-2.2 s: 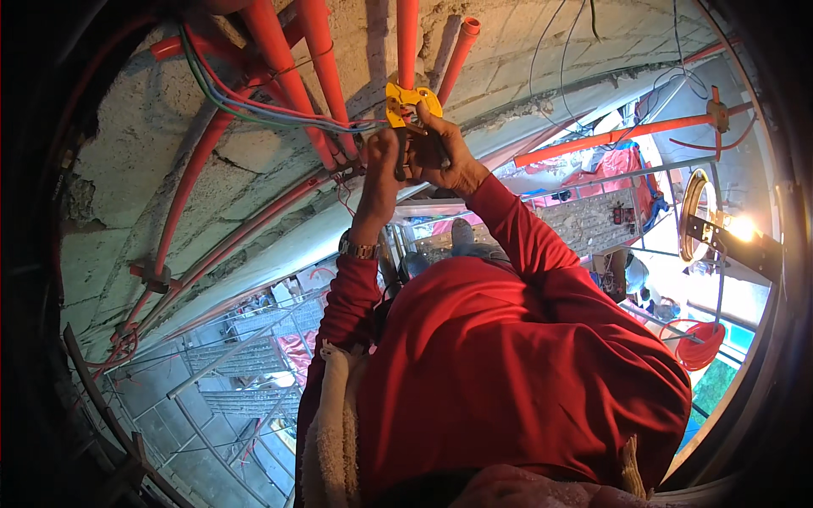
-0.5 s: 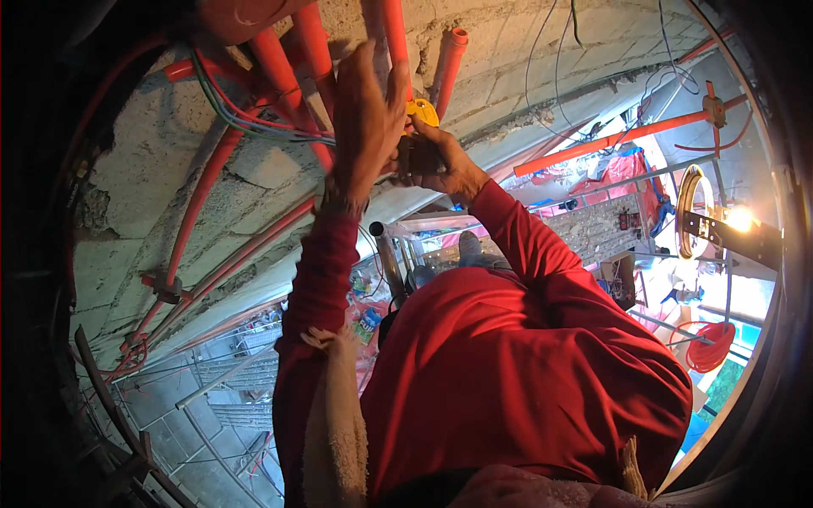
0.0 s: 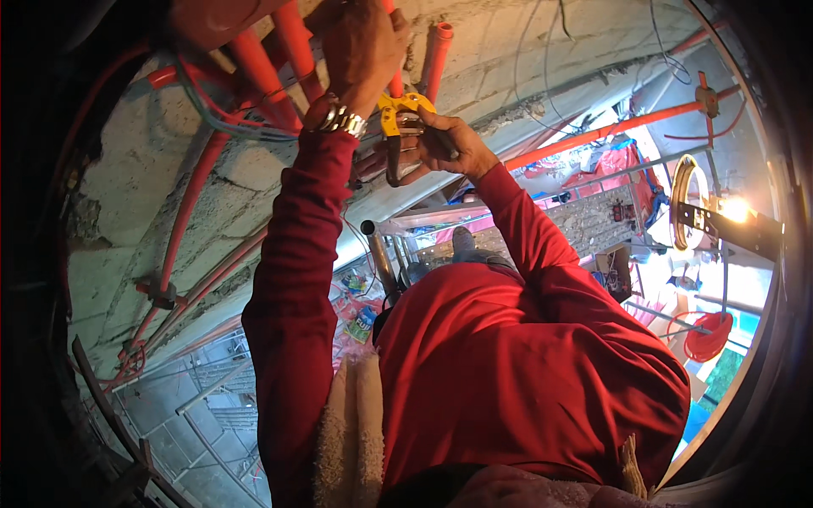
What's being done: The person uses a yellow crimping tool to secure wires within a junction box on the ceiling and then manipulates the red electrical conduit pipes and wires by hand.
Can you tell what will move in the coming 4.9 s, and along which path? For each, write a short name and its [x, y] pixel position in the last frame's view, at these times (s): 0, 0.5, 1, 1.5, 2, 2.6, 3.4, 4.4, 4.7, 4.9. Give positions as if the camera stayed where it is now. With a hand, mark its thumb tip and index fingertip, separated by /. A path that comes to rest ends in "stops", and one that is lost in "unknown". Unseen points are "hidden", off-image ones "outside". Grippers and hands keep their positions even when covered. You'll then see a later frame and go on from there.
yellow pipe cutter: [406, 117] [400, 116] [393, 116] [395, 116] [406, 112] [400, 116] hidden [488, 199] [486, 199] [478, 198]
straight red conduit pipe: [389, 25] [377, 12] [374, 14] [376, 18] [384, 14] [371, 15] [413, 30] [364, 203] [375, 287] [346, 319]
left hand: [393, 11]/outside [392, 9]/[355, 3] [391, 12]/[358, 4] [390, 15]/[355, 8] [392, 15]/[355, 6] [388, 16]/[355, 15] [433, 32]/[403, 25] [357, 308]/[350, 311] [370, 339]/[364, 344] [348, 360]/[341, 361]
right hand: [422, 106]/[387, 127] [403, 107]/[380, 133] [415, 103]/[371, 134] [423, 103]/[372, 136] [415, 108]/[389, 136] [406, 105]/[376, 131] [353, 141]/[344, 138] [477, 212]/[479, 214] [475, 216]/[478, 218] [472, 216]/[474, 219]

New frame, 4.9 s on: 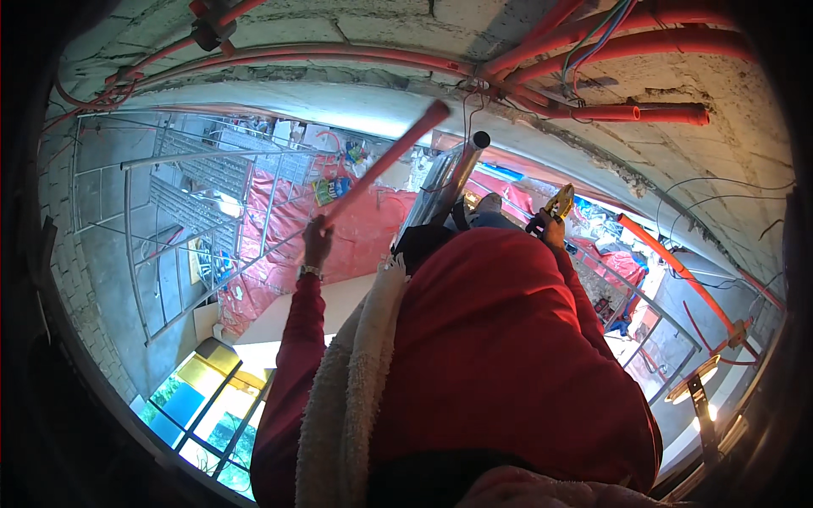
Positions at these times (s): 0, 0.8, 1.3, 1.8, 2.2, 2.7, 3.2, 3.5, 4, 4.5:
yellow pipe cutter: [559, 204] [551, 207] [546, 209] [548, 201] [521, 173] [541, 173] [529, 182] [536, 187] [540, 188] [566, 180]
straight red conduit pipe: [362, 185] [382, 160] hidden hidden hidden hidden hidden hidden hidden hidden
bundle of green, blue and red wires: [597, 36] [597, 36] [597, 36] [597, 36] [597, 36] [597, 36] [597, 36] [597, 36] outside outside
left hand: [333, 223]/[325, 217] [388, 231]/[374, 223] [384, 218]/[379, 216] [432, 152]/[431, 145] [497, 197]/[495, 187] [500, 196]/[498, 185] outside [636, 482]/[655, 457] [611, 60]/[601, 54] [595, 23]/[579, 31]
right hand: [542, 210]/[540, 213] [534, 216]/[533, 219] [530, 214]/[528, 218] [533, 208]/[529, 214] [512, 196]/[508, 201] [524, 193]/[516, 191] [511, 200]/[507, 201] [521, 197]/[514, 197] [523, 198]/[516, 201] [539, 194]/[540, 190]

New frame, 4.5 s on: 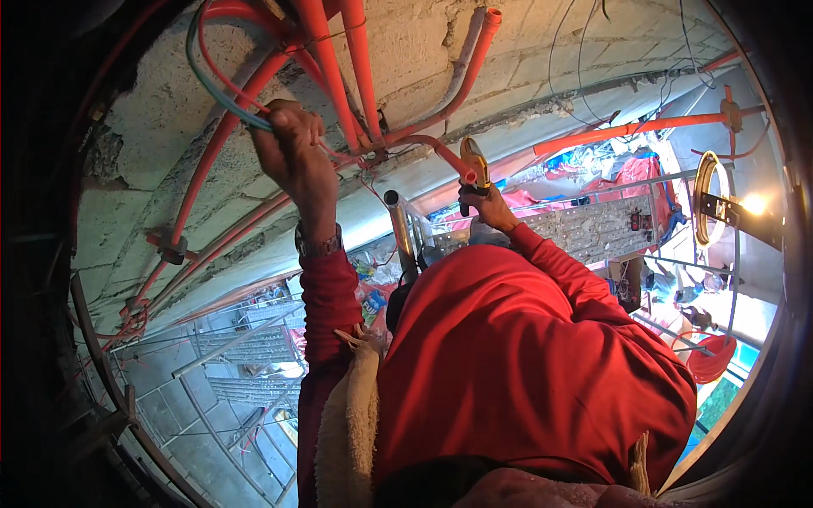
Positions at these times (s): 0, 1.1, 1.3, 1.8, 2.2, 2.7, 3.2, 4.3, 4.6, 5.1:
yellow pipe cutter: [474, 166] [512, 176] [509, 178] [499, 180] [496, 183] [507, 186] [512, 186] [433, 118] [501, 149] [496, 190]
bundle of green, blue and red wires: [248, 112] hidden hidden [89, 69] [236, 79] [251, 76] stops
right hand: [463, 196]/[464, 191] [499, 197]/[499, 195] [496, 199]/[495, 197] [489, 202]/[489, 200] [487, 201]/[488, 203] [496, 204]/[494, 205] [499, 203]/[497, 203] [445, 170]/[430, 148] [502, 187]/[493, 174] [498, 217]/[492, 210]

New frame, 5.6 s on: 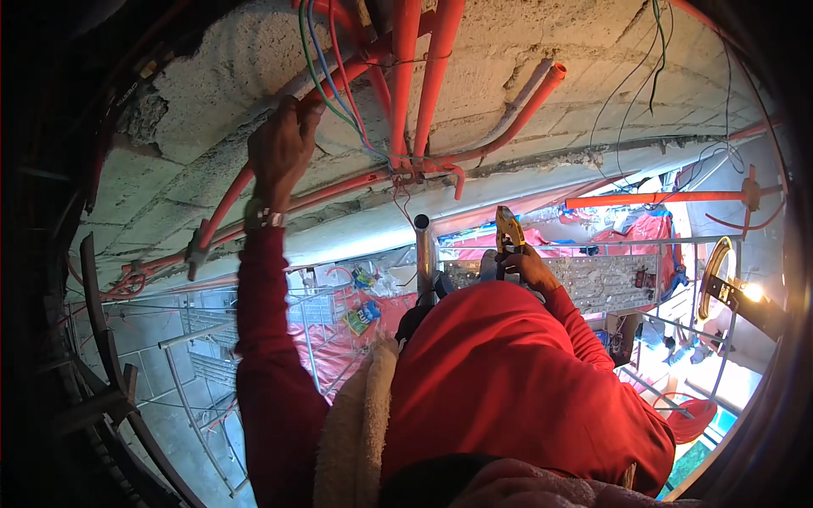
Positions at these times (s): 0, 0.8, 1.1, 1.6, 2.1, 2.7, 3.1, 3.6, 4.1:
yellow pipe cutter: [508, 231] [534, 233] [531, 222] [536, 238] [506, 214] [522, 219] [514, 218] [521, 229] [501, 226]
red conduit pipe with junction box: [264, 152] [270, 148] [256, 154] [281, 150] [215, 154] [266, 173] [229, 212] [270, 165] [253, 157]
left hand: [322, 107]/[295, 115] [320, 108]/[292, 109] [296, 129]/[280, 124] [327, 105]/[312, 105] [289, 113]/[299, 91] [321, 131]/[303, 137] [306, 140]/[302, 144] [313, 131]/[297, 133] [299, 126]/[283, 139]
right hand: [507, 261]/[502, 251] [526, 258]/[520, 250] [528, 250]/[523, 240] [527, 260]/[523, 255] [506, 243]/[501, 234] [519, 246]/[516, 241] [514, 243]/[508, 240] [514, 251]/[514, 250] [497, 253]/[495, 249]

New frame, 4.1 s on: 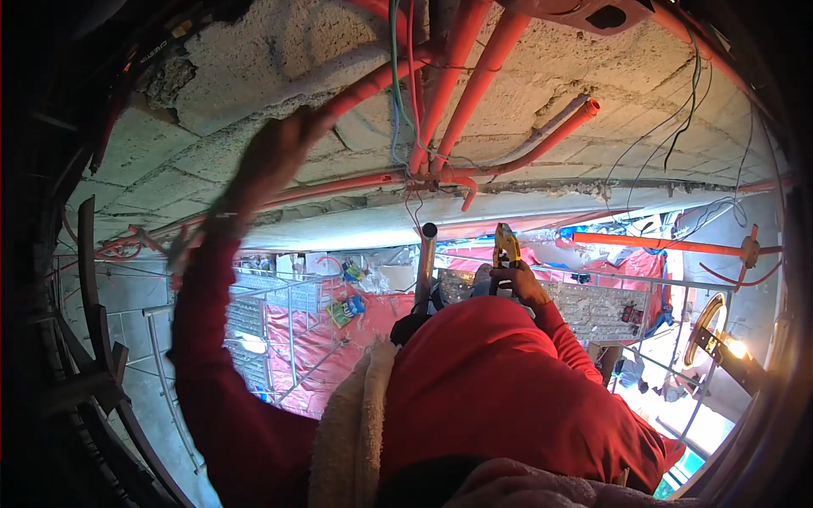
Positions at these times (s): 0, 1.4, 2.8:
red conduit pipe with junction box: [280, 146] [259, 130] [309, 272]
left hand: [329, 119]/[308, 129] [328, 118]/[308, 117] [380, 262]/[353, 258]

